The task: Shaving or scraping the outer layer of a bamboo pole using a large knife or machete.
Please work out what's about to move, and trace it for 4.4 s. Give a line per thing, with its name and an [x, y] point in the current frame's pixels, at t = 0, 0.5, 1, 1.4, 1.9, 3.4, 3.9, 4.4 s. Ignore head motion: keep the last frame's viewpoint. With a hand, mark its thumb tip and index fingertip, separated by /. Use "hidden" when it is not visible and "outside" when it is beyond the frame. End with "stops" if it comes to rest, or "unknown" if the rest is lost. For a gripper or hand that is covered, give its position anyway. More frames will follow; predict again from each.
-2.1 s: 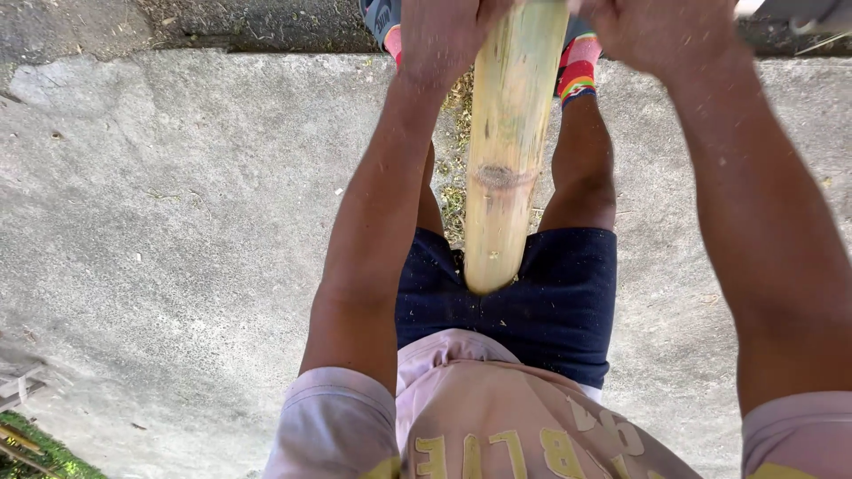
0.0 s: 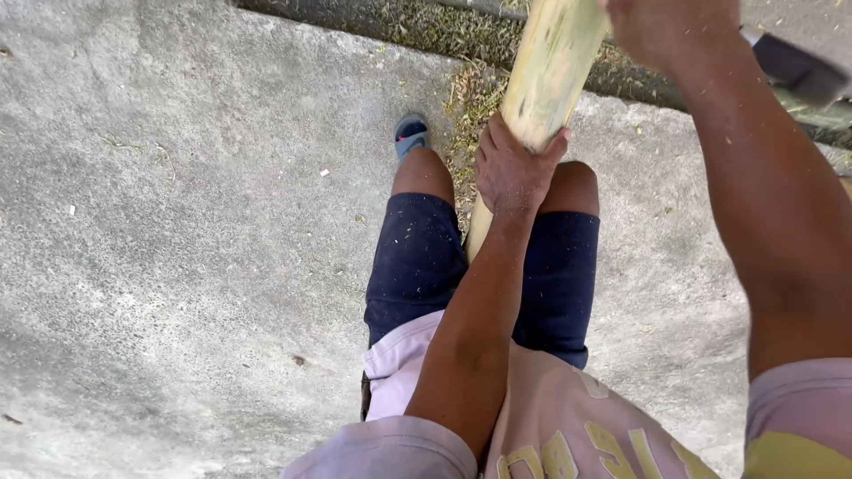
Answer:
machete with black handle: [672, 16] [644, 44] [669, 34] [687, 26] [633, 70] [638, 42] hidden hidden
right hand: [599, 7]/outside [584, 29]/[610, 20] unknown

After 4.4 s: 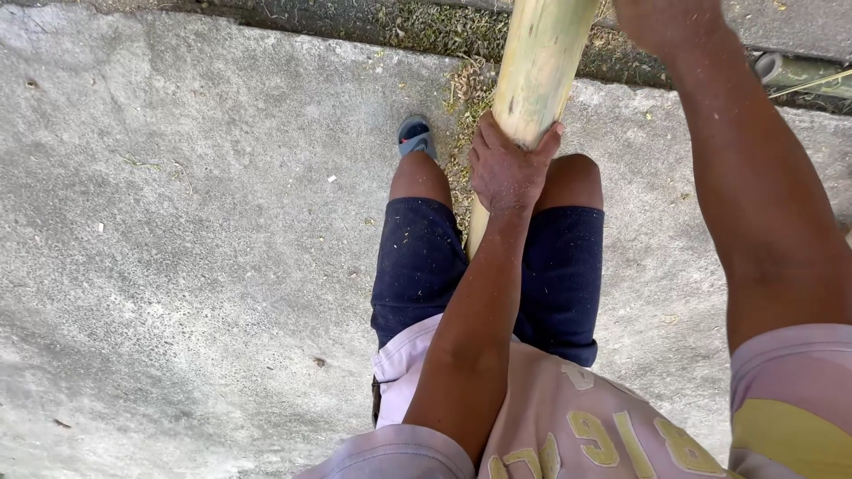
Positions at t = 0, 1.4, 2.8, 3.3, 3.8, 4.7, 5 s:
machete with black handle: hidden [688, 5] [635, 99] [654, 76] [600, 101] [671, 86] [674, 100]
thick pale bamboo pole: [527, 106] [530, 102] [562, 130] [569, 131] [542, 121] [586, 129] [581, 128]
left hand: [561, 130]/[484, 113] [564, 126]/[483, 111] [562, 193]/[519, 150] [561, 200]/[513, 162] [538, 181]/[507, 155] [583, 211]/[528, 170] [582, 210]/[529, 171]
right hand: outside/[627, 1] outside [593, 97]/[620, 96] [614, 67]/[642, 75] [563, 82]/[586, 91] [606, 97]/[635, 101] [596, 98]/[626, 107]

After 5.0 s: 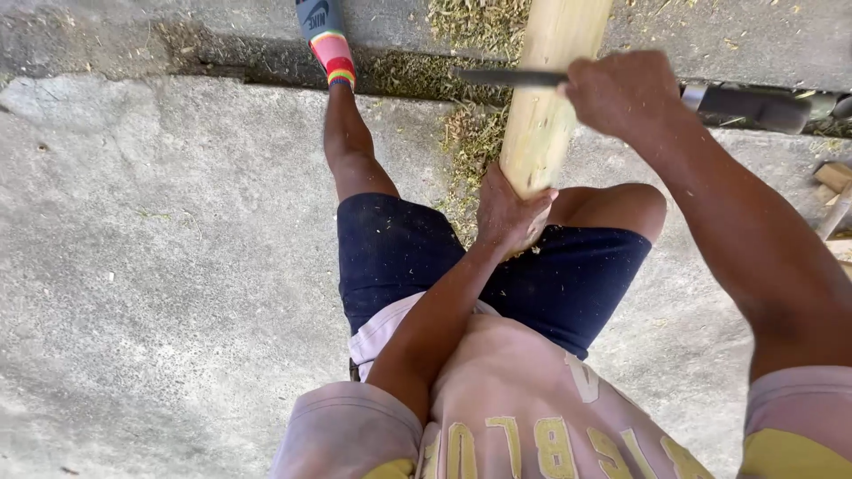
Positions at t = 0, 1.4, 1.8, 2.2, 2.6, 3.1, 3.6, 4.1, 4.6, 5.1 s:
machete with black handle: [632, 89] [617, 103] [594, 178] [610, 151] [595, 200] [611, 159] [619, 146] [594, 220] [621, 86] [601, 99]
thick pale bamboo pole: [543, 116] [548, 149] [548, 149] [548, 149] [548, 149] [548, 149] [548, 149] [548, 149] [526, 121] [528, 120]
left hand: [559, 197]/[510, 165] [517, 72]/[512, 60] [499, 152]/[492, 144] [505, 115]/[498, 106] [496, 171]/[490, 167] [510, 107]/[506, 95] [506, 107]/[501, 100] [491, 199]/[483, 182] [587, 173]/[569, 156] [553, 172]/[543, 169]
right hand: [562, 92]/[592, 98] [574, 97]/[600, 102] [550, 178]/[576, 186] [560, 150]/[589, 159] [549, 200]/[574, 206] [564, 149]/[592, 157] [564, 150]/[591, 154] [546, 220]/[567, 219] [581, 73]/[604, 78] [552, 95]/[576, 97]

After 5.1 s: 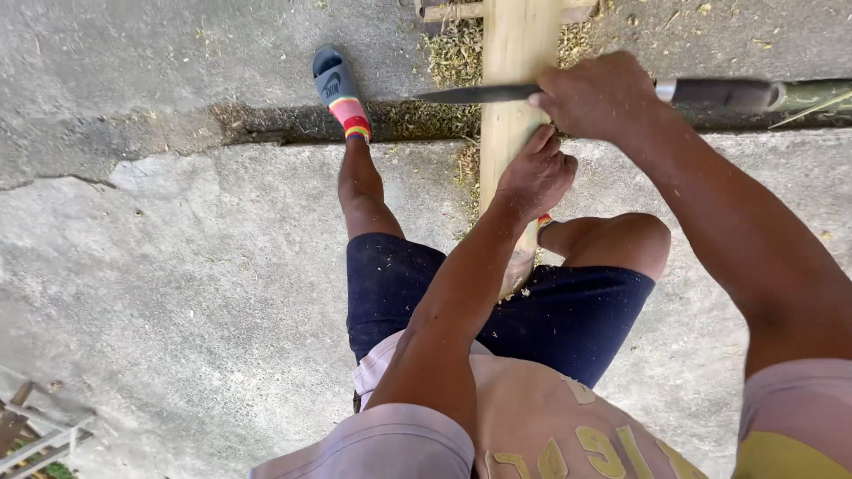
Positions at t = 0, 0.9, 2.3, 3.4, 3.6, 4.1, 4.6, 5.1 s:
machete with black handle: [592, 92] [601, 30] [573, 33] [571, 57] [568, 103] [579, 60] [585, 34] [589, 24]
thick pale bamboo pole: [513, 122] [518, 107] [522, 108] [518, 114] [518, 117] [516, 117] [517, 120] [518, 125]
right hand: [541, 97]/[568, 95] [551, 37]/[581, 39] [539, 20]/[568, 38] [543, 50]/[571, 67] [528, 92]/[557, 101] [550, 48]/[575, 65] [558, 36]/[578, 37] [547, 15]/[566, 18]

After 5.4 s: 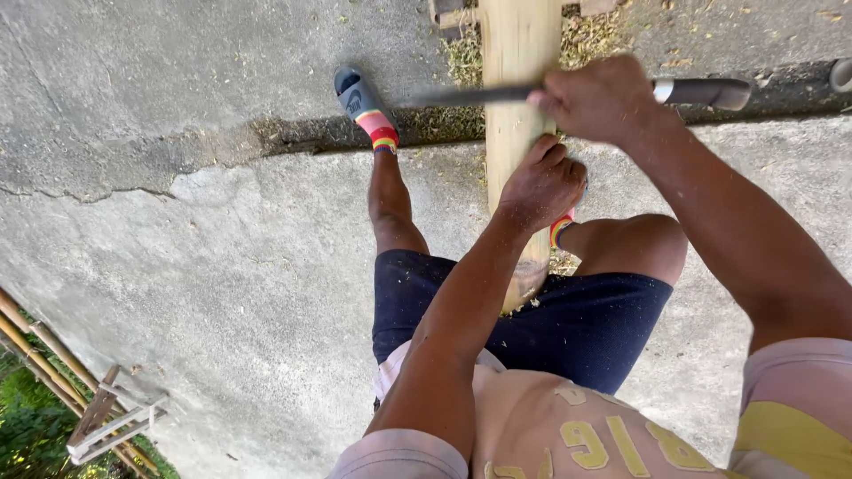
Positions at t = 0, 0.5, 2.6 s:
machete with black handle: [579, 92] [590, 27] [611, 44]
right hand: [536, 96]/[566, 94] [556, 28]/[574, 17] [579, 45]/[591, 36]

